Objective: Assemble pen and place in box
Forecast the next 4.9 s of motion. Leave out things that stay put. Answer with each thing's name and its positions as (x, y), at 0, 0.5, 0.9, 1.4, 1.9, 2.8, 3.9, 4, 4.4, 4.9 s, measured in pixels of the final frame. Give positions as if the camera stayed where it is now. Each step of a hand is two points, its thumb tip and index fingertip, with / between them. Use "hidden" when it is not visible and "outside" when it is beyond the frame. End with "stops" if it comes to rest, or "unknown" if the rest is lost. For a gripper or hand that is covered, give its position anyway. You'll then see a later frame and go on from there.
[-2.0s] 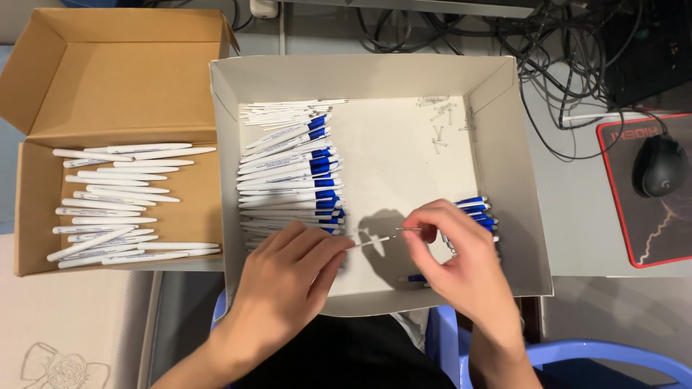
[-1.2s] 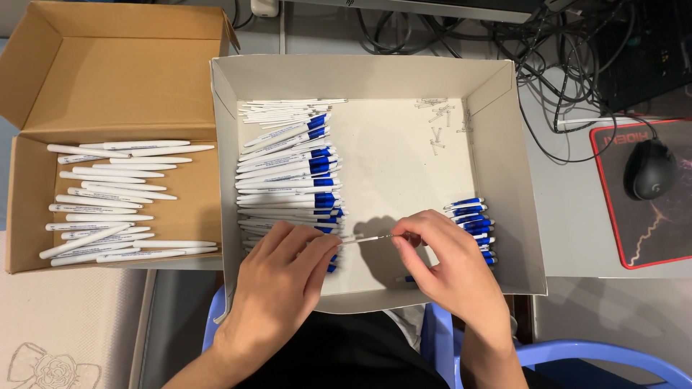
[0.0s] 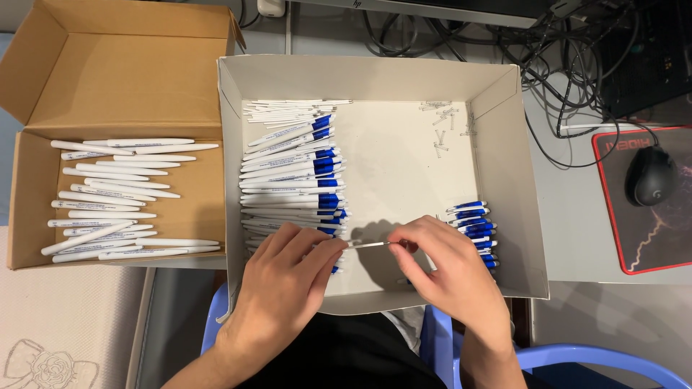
thin white ink refill: (353, 246) (354, 249) (366, 264) (382, 259) (428, 245) (414, 226) (392, 218) (392, 218) hidden hidden
small metal spring: (388, 243) (386, 247) (384, 260) (399, 256) hidden hidden (394, 218) (393, 218) hidden hidden
white pen barrel: (177, 148) (177, 148) (177, 148) (177, 148) (177, 148) (177, 137) (330, 217) (329, 218) (342, 224) (336, 242)
left hand: (331, 252)/(340, 245) (335, 253)/(342, 249) (341, 261)/(355, 265) (356, 266)/(359, 260) (228, 195)/(244, 191) (205, 141)/(199, 136) (278, 238)/(271, 236) (280, 239)/(270, 237) (296, 245)/(295, 234) (320, 253)/(352, 237)
right hand: (394, 245)/(394, 248) (390, 249)/(389, 251) (383, 259)/(388, 261) (390, 276)/(382, 242) (430, 239)/(418, 251) (404, 221)/(387, 212) (413, 221)/(406, 219) (413, 222)/(408, 218) (404, 226)/(398, 217) (393, 263)/(346, 247)

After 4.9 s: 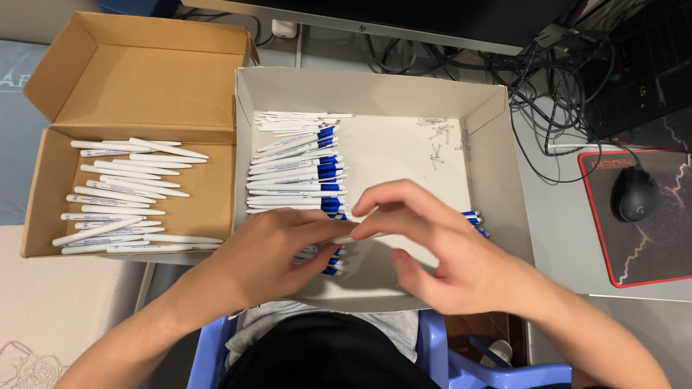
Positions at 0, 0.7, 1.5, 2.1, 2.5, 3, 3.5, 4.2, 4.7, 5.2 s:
white pen barrel: (344, 236) (283, 208) (258, 215) (231, 257) (227, 272) (273, 225) (338, 225) (317, 177) (329, 172) (337, 186)
blue pen top with white clip: hidden hidden hidden hidden hidden hidden (380, 219) (375, 202) (368, 209) (368, 209)
left hand: (328, 246)/(358, 232) (286, 229)/(299, 233) (275, 236)/(281, 227) (282, 268)/(251, 242) (291, 299)/(250, 252) (312, 232)/(284, 219) (347, 224)/(324, 223) (349, 209)/(316, 213) (357, 201)/(319, 208) (364, 215)/(317, 211)
right hand: (397, 249)/(355, 234) (437, 239)/(438, 222) (370, 258)/(339, 263) (276, 264)/(286, 264) (284, 257)/(290, 268) (334, 226)/(338, 223) (348, 227)/(350, 227) (378, 207)/(353, 178) (369, 219)/(360, 183) (366, 220)/(365, 181)

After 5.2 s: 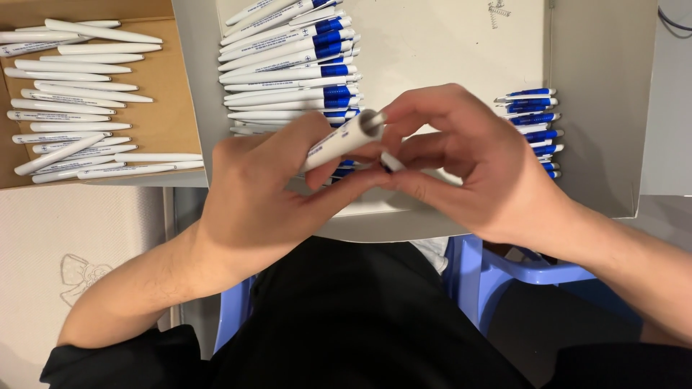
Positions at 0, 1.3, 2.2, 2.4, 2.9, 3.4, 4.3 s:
blue pen top with white clip: (393, 163) (436, 149) (433, 143) (434, 140) (434, 141) (433, 149) (426, 152)
left hand: (386, 175)/(311, 176) (342, 145)/(353, 117) (343, 148)/(354, 124) (342, 150)/(350, 127) (338, 151)/(346, 127) (341, 153)/(353, 131) (340, 155)/(352, 145)
right hand: (389, 180)/(386, 118) (426, 158)/(436, 151) (423, 160)/(447, 126) (421, 160)/(443, 124) (421, 160)/(442, 123) (422, 159)/(433, 145) (413, 162)/(417, 148)

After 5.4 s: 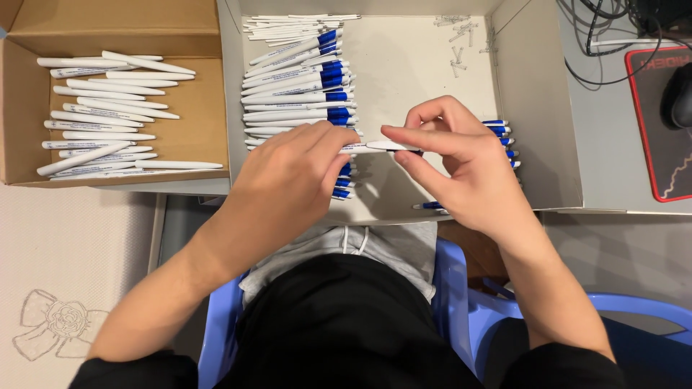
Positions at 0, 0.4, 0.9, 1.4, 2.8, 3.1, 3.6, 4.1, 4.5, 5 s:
white pen barrel: (341, 149) (347, 143) (350, 139) stops
blue pen top with white clip: (397, 148) (403, 138) (413, 136) (412, 133) (408, 130) stops
left hand: (341, 154)/(349, 144) (339, 148)/(349, 138) (340, 144)/(352, 129) (340, 139)/(349, 127) (337, 136)/(348, 126) (341, 136)/(346, 128) (341, 135)/(348, 128) (340, 137)/(347, 130) stops
right hand: (398, 156)/(382, 133) (397, 137)/(399, 127) (402, 135)/(394, 146) (401, 146)/(395, 130) (396, 141)/(395, 134) (407, 117)/(417, 165) (400, 122)/(421, 170) (399, 125)/(402, 161) (396, 138)/(395, 143) (398, 133)/(396, 148)

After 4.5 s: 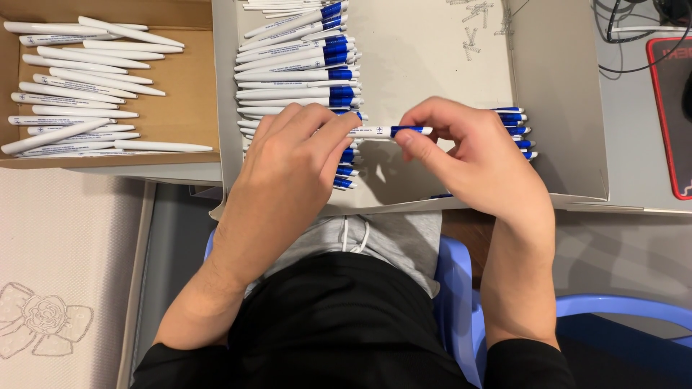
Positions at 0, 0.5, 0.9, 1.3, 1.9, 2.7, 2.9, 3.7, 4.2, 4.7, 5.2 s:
white pen barrel: (349, 133) (349, 134) (348, 133) (348, 133) (328, 108) (315, 67) (297, 37) stops
blue pen top with white clip: (410, 131) (407, 134) (409, 131) (408, 131) (380, 105) (357, 61) (339, 29) stops
thin white ink refill: hidden hidden hidden hidden hidden hidden hidden hidden hidden outside (348, 50)
left hand: (343, 131)/(350, 127) (345, 133)/(350, 129) (344, 137)/(352, 127) (346, 138)/(351, 132) (323, 112)/(326, 99) (295, 72)/(289, 77) (295, 61)/(288, 54) outside unknown
right hand: (402, 135)/(400, 141) (404, 131)/(402, 146) (404, 134)/(401, 145) (401, 142)/(398, 138) (438, 114)/(425, 97) (520, 114)/(504, 120) (522, 108)/(505, 118) (480, 46)/(476, 53) (485, 42)/(482, 50) (484, 38)/(481, 33) (494, 27)/(492, 24)

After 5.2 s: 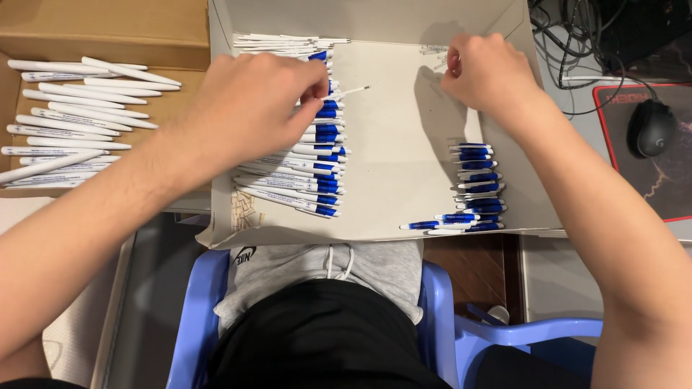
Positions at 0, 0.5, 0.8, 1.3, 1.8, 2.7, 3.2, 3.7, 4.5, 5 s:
thin white ink refill: (333, 96) (352, 147) (344, 155) (348, 161) (346, 167) (351, 173) (358, 172) (375, 167) (432, 151) (415, 140)
small metal spring: (447, 71) (417, 126) (400, 152) (387, 157) (381, 162) (379, 173) (377, 171) (398, 163) (444, 150) (414, 137)
white pen barrel: (117, 118) (117, 118) (117, 118) (117, 118) (117, 118) (117, 118) (117, 118) (117, 118) (117, 118) (124, 93)
left hand: (309, 95)/(307, 103) (334, 147)/(324, 154) (329, 153)/(321, 163) (330, 162)/(330, 167) (330, 167)/(329, 173) (338, 166)/(334, 172) (345, 160)/(340, 174) (363, 165)/(362, 164) (117, 113)/(118, 97) (128, 98)/(118, 94)
right hand: (459, 76)/(458, 73) (427, 131)/(413, 121) (408, 153)/(403, 155) (404, 156)/(394, 160) (393, 164)/(386, 165) (379, 182)/(376, 177) (386, 172)/(385, 188) (388, 171)/(377, 165) (424, 149)/(439, 170) (403, 150)/(423, 156)

